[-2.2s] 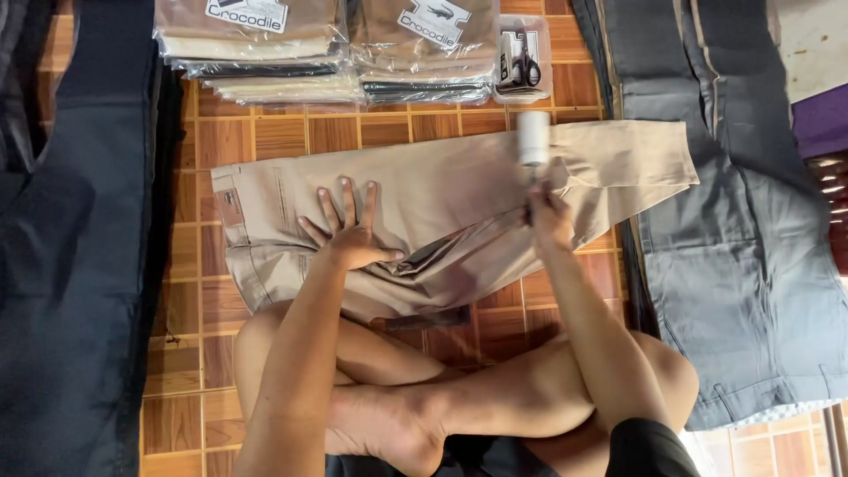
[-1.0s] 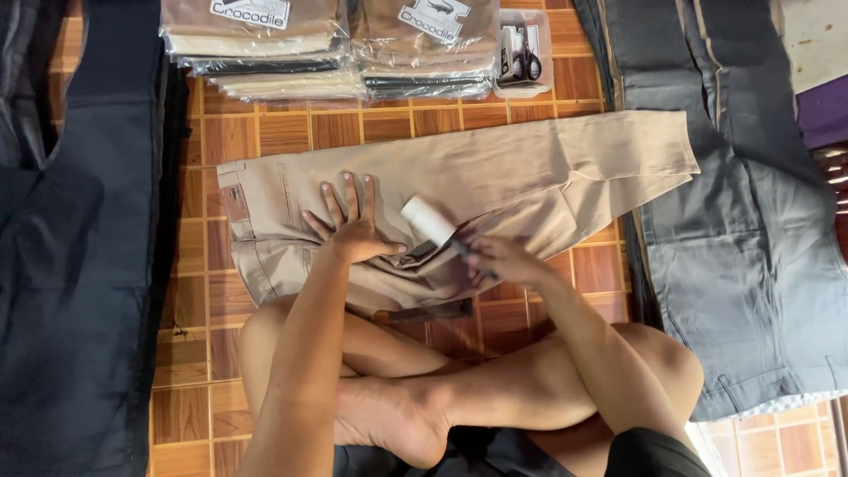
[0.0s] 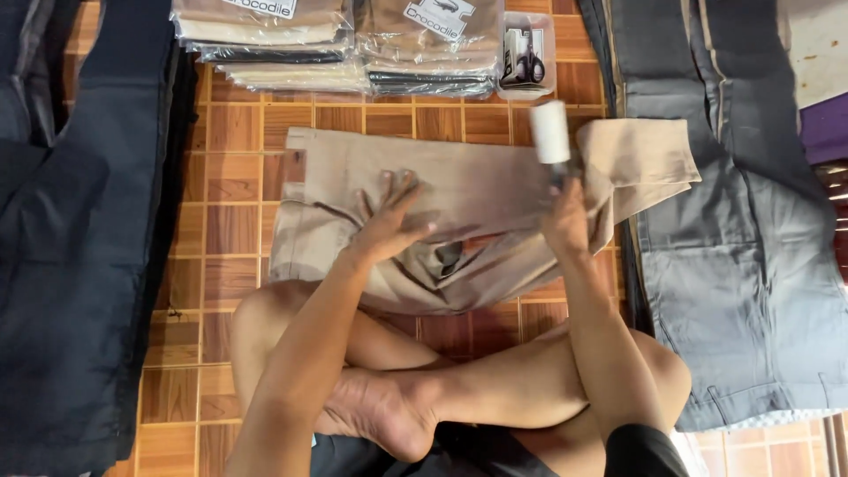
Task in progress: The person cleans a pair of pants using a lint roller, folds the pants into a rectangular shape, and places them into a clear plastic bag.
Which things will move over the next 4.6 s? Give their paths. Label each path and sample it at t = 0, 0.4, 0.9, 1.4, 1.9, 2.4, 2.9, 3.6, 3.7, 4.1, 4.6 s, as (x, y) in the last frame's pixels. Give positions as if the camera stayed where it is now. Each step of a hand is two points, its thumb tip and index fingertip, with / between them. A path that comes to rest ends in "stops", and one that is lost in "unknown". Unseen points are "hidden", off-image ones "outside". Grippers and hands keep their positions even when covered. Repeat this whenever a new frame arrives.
beige pants: (464, 219) (504, 224) (504, 225) (499, 230) (494, 229) (494, 216) (495, 220) (487, 215) (484, 217) (483, 223) (489, 227)
white lint roller with gray handle: (554, 150) (581, 155) (526, 160) (494, 210) (460, 210) (504, 139) (502, 138) (452, 123) (430, 143) (430, 120) (407, 143)
left hand: (440, 224)/(426, 181) (373, 181)/(365, 170) (363, 210)/(350, 205) (361, 197)/(352, 200) (359, 195)/(352, 204) (360, 197)/(354, 202) (361, 206)/(352, 197) (358, 221)/(351, 214) (362, 221)/(353, 214) (361, 221)/(345, 215) (360, 223)/(342, 219)
right hand: (552, 206)/(558, 182) (591, 211)/(600, 177) (547, 192)/(549, 185) (526, 219)/(524, 223) (491, 216)/(491, 216) (518, 173)/(514, 174) (515, 170)/(516, 170) (474, 152)/(476, 146) (455, 167)/(457, 158) (450, 145)/(456, 143) (430, 163)/(434, 149)

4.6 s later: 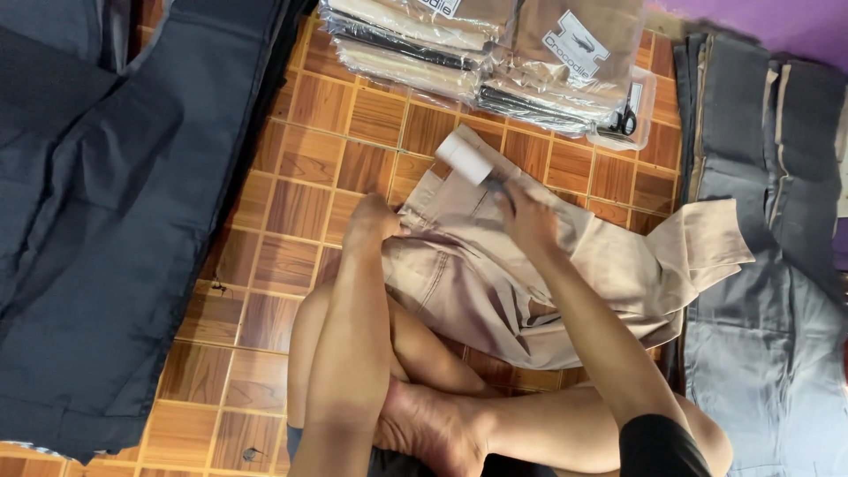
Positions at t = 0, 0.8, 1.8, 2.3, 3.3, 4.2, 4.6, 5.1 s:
beige pants: (530, 272) (539, 270) (534, 277) (534, 281) (535, 269) (551, 256) (572, 261) (588, 284)
white lint roller with gray handle: (478, 170) (552, 177) (568, 296) (762, 186) (691, 133) (708, 147) stops
left hand: (406, 233)/(386, 222) (398, 225)/(390, 227) (395, 239)/(379, 223) (408, 222)/(394, 216) (436, 209)/(411, 221) (428, 189)/(435, 199) (409, 183)/(416, 191) (449, 250)/(478, 224)
right hand: (498, 197)/(501, 183) (567, 207)/(562, 207) (586, 308)/(582, 307) (762, 221)/(767, 223) (718, 120)/(730, 134) (423, 284)/(455, 248) (530, 212)/(540, 200) (654, 284)/(641, 278)

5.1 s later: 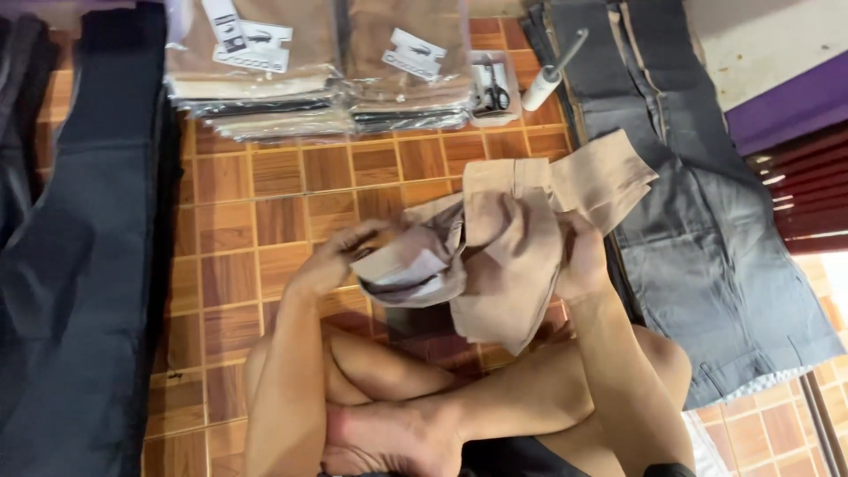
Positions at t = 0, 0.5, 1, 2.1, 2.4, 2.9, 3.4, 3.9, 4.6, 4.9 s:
beige pants: (504, 238) (506, 236) (508, 249) (484, 229) (487, 227) (501, 223) (487, 208) (493, 229) (476, 235) (479, 239)
left hand: (369, 254)/(386, 222) (383, 216)/(363, 199) (422, 217)/(403, 211) (359, 187)/(350, 178) (384, 204)/(377, 188) (400, 236)/(403, 206) (338, 193)/(342, 177) (354, 226)/(364, 213) (338, 194)/(337, 180) (364, 192)/(359, 189)
right hand: (565, 216)/(553, 215) (539, 228)/(530, 224) (484, 239)/(467, 209) (513, 203)/(504, 191) (486, 218)/(503, 215) (481, 225)/(473, 224) (521, 222)/(524, 208) (514, 256)/(501, 239) (535, 215)/(543, 230) (535, 197)/(534, 229)

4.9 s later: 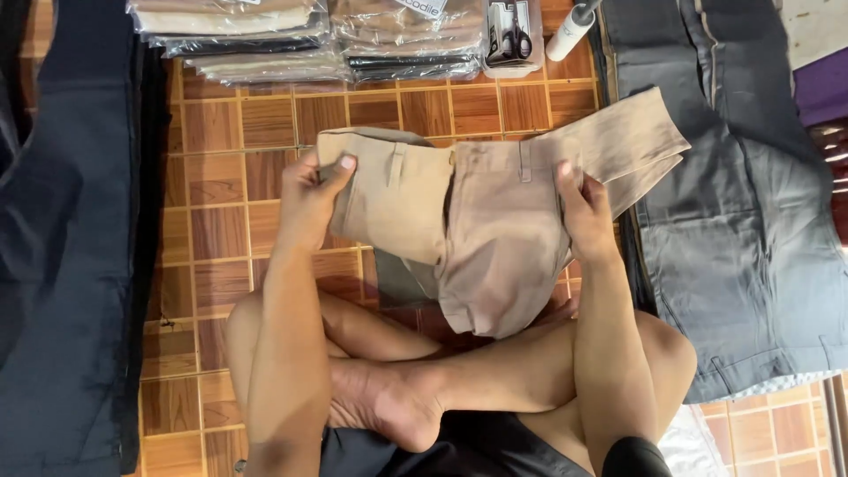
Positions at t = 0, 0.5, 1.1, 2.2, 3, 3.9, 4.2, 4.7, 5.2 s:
beige pants: (490, 212) (490, 211) (510, 212) (519, 218) (501, 168) (435, 166) (464, 209) (493, 186) (463, 163)
left hand: (359, 159)/(354, 155) (340, 145)/(347, 160) (459, 197)/(476, 185) (484, 218)/(489, 201) (436, 196)/(440, 182) (317, 156)/(308, 135) (309, 178)/(313, 154) (333, 189)/(388, 168) (402, 208)/(410, 175)
right hand: (561, 162)/(558, 200) (579, 165)/(580, 186) (488, 202)/(503, 155) (496, 229)/(530, 183) (654, 79)/(622, 44) (523, 178)/(518, 171) (606, 214)/(608, 241) (605, 145)/(591, 194) (552, 206)/(553, 220)

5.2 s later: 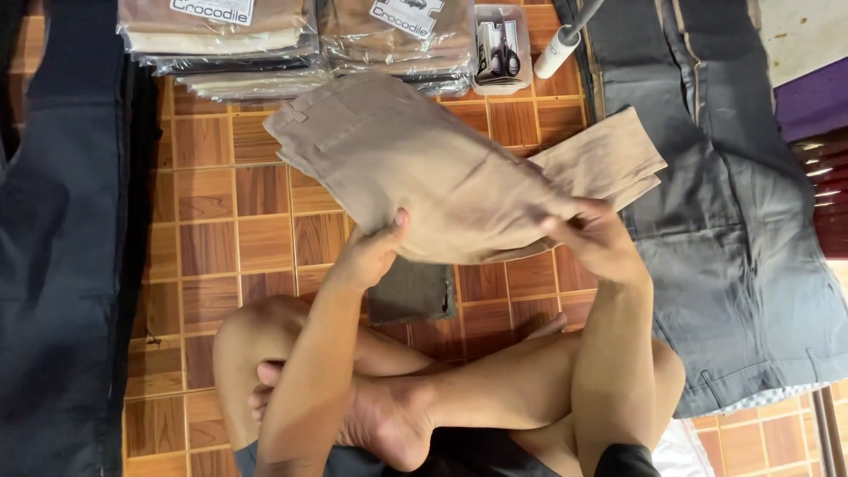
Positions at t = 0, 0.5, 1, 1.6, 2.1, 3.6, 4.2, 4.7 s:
beige pants: (457, 179) (454, 177) (433, 193) (432, 216) (411, 229) (396, 223) stops
left hand: (396, 222)/(405, 190) (395, 219)/(415, 203) (291, 220)/(277, 230) (409, 206)/(433, 170) (329, 194)/(329, 178) (424, 236)/(420, 182) (476, 223)/(471, 197) (481, 250)/(476, 203)
right hand: (544, 222)/(545, 235) (598, 166)/(579, 200) (487, 217)/(487, 216) (457, 287)/(479, 279) (513, 248)/(517, 232) (514, 238)/(506, 212) (581, 199)/(592, 193) (572, 219)/(597, 214)

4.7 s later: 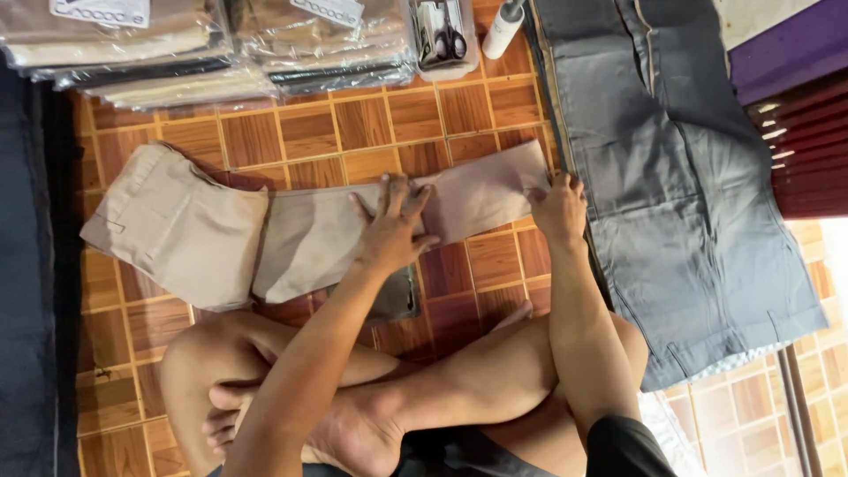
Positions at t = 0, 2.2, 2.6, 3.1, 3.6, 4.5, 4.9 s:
beige pants: (325, 235) (325, 235) (326, 221) (380, 197) (338, 206) (324, 210) (324, 203)
left hand: (437, 237)/(429, 188) (421, 215)/(406, 175) (430, 218)/(415, 176) (441, 231)/(435, 188) (427, 181)/(416, 187) (407, 209)/(395, 202) (395, 196)/(391, 176)
right hand: (531, 196)/(556, 188) (432, 199)/(423, 175) (519, 167)/(563, 154) (649, 171)/(666, 172) (577, 164)/(561, 175) (515, 206)/(529, 180) (514, 205)/(514, 167)

